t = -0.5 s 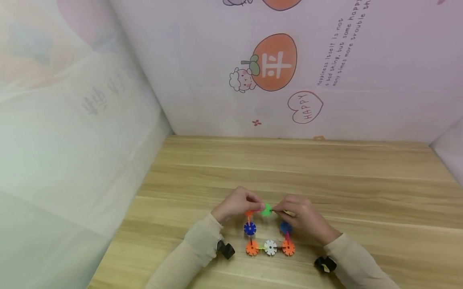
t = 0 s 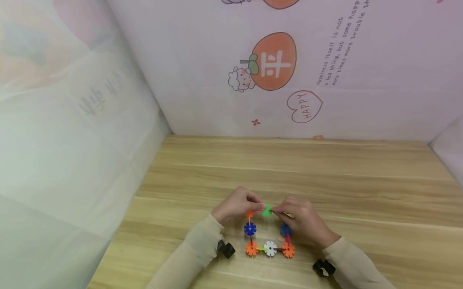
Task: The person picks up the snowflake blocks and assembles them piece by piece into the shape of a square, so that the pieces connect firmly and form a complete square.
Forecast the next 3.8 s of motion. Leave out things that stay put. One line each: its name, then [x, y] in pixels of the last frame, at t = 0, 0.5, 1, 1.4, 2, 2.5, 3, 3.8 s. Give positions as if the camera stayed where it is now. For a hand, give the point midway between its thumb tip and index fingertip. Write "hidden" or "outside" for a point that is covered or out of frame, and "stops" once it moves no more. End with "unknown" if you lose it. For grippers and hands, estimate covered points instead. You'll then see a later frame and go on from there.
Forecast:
left hand: [270, 208] [274, 211] [274, 211] [274, 211] [275, 215] [277, 216] [276, 216] [277, 212]
right hand: [279, 214] [279, 214] [292, 207] [291, 214] [293, 213] [292, 214] [291, 215] [289, 210]

